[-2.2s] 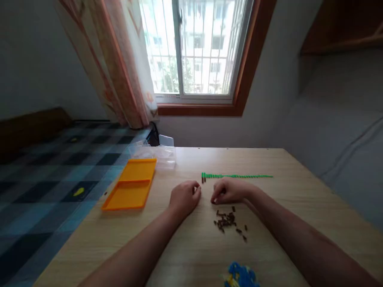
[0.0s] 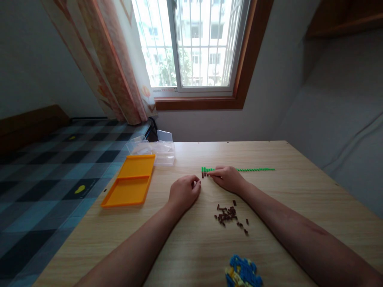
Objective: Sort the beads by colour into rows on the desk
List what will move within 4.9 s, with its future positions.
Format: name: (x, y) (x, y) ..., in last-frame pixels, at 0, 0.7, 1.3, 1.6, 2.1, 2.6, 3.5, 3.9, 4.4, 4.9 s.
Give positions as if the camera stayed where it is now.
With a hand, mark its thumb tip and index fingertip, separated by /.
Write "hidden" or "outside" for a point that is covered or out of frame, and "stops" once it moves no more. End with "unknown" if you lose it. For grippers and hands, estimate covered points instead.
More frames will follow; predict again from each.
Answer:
brown bead: (235, 203) (234, 202) (217, 184) (215, 182) (213, 175) stops
left hand: (199, 182)/(199, 185) (199, 182)/(199, 185) (199, 182)/(199, 185) (199, 182)/(199, 185) (199, 182)/(199, 185) (199, 182)/(199, 185) (199, 182)/(199, 185) (205, 189)/(207, 191) (216, 209)/(223, 205) (215, 209)/(217, 209)
right hand: (212, 176)/(207, 176) (234, 202)/(232, 196) (217, 183)/(218, 184) (218, 181)/(217, 183) (216, 177)/(212, 178) (214, 176)/(210, 177) (214, 177)/(210, 176) (215, 177)/(210, 178) (221, 169)/(220, 176) (234, 193)/(234, 200)

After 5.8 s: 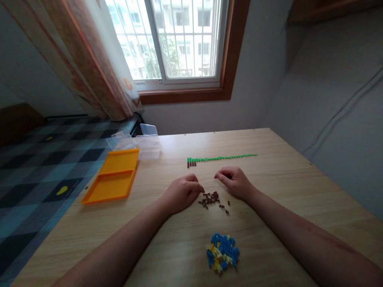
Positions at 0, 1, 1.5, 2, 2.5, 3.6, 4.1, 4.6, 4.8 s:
thin brown bead: (204, 194) (200, 184) stops
brown bead: hidden (200, 203) (200, 201) (198, 187) stops
short brown bead: hidden hidden hidden hidden hidden (216, 195) (223, 194) stops
left hand: (198, 192)/(205, 194) (193, 191)/(204, 193) (195, 198)/(206, 201) (196, 189)/(197, 189) (198, 190)/(197, 192) (198, 188)/(198, 189) (204, 197)/(205, 200) (211, 208)/(210, 206) (211, 204)/(210, 208)
right hand: (216, 176)/(216, 181) (216, 178)/(215, 183) (216, 178)/(215, 183) (216, 177)/(216, 183) (217, 185)/(215, 188) (220, 196)/(213, 196) (228, 194)/(222, 196) (224, 185)/(222, 185) (224, 184)/(222, 183)

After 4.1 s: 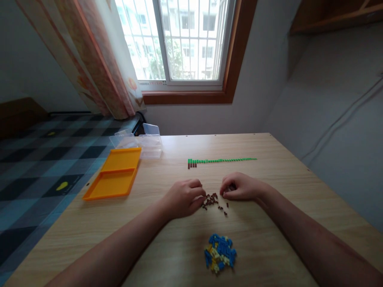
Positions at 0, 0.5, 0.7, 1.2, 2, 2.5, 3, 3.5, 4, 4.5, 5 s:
left hand: (204, 198)/(205, 200) (211, 209)/(209, 207) (210, 205)/(209, 208) (208, 204)/(209, 206) (186, 212)/(185, 216) (195, 211)/(195, 214) (203, 201)/(207, 204) (224, 187)/(227, 189) (201, 179)/(203, 181) (197, 193)/(202, 194) (194, 198)/(204, 201)
right hand: (227, 196)/(221, 197) (224, 187)/(222, 186) (224, 186)/(222, 185) (225, 184)/(223, 184) (225, 185)/(223, 184) (225, 186)/(222, 185) (226, 183)/(224, 181) (235, 170)/(232, 169) (229, 174)/(226, 172) (220, 186)/(219, 191) (221, 192)/(217, 195)

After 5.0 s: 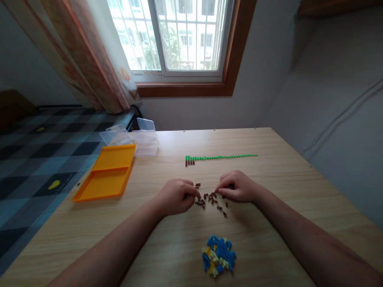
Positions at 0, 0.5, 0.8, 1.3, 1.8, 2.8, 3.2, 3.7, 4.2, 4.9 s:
thin brown bead: (198, 183) (198, 183) (198, 183) (198, 183) (199, 188) (196, 166) stops
left hand: (192, 197)/(202, 201) (191, 186)/(199, 186) (195, 187)/(200, 187) (190, 182)/(198, 184) (190, 183)/(197, 186) (181, 174)/(188, 172) stops
right hand: (219, 192)/(215, 194) (220, 187)/(214, 187) (219, 179)/(214, 180) (203, 175)/(200, 176) (205, 187)/(199, 189) (201, 168)/(195, 166) stops

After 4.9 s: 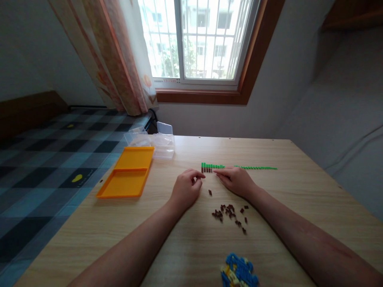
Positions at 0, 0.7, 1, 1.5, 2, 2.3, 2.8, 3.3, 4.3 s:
thin brown bead: (212, 171) (216, 178) (224, 190) (214, 196) stops
short brown bead: (246, 206) (246, 206) (246, 206) (246, 206) (232, 185) (231, 184) (231, 184) (231, 184) (223, 182)
short brown bead: (242, 210) (242, 210) (242, 210) (242, 210) (242, 210) (243, 209) (231, 184) (229, 185) hidden
left hand: (198, 180)/(205, 179) (201, 185)/(209, 185) (204, 187)/(212, 188) (209, 190)/(212, 191) (210, 190)/(212, 192) (210, 189)/(211, 192) (208, 190)/(212, 190) (215, 194)/(220, 186) (209, 179)/(214, 184)
right hand: (219, 175)/(213, 172) (222, 179)/(215, 178) (230, 186)/(223, 191) (245, 209)/(247, 206) (230, 187)/(234, 185) (244, 209)/(247, 194) (229, 187)/(239, 186) (234, 187)/(233, 185) (224, 182)/(225, 183)

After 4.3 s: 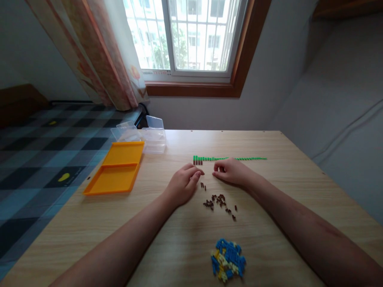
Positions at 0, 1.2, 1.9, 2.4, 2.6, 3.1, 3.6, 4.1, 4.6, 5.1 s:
short brown bead: (214, 174) (203, 163) stops
short brown bead: hidden hidden hidden (218, 175) (216, 173) (212, 169) (206, 164) stops
left hand: (199, 172)/(205, 176) (191, 165)/(197, 171) (192, 165)/(197, 172) (190, 165)/(196, 172) (191, 165)/(196, 172) (191, 165)/(196, 173) (192, 166)/(196, 173) (192, 165)/(197, 173) (200, 177)/(202, 178) (207, 192)/(206, 188)
right hand: (215, 174)/(217, 175) (209, 167)/(203, 165) (209, 166)/(203, 164) (224, 176)/(220, 176) (221, 175)/(216, 175) (216, 170)/(212, 171) (212, 166)/(206, 164) (213, 165)/(206, 164) (222, 160)/(219, 161) (231, 183)/(225, 183)

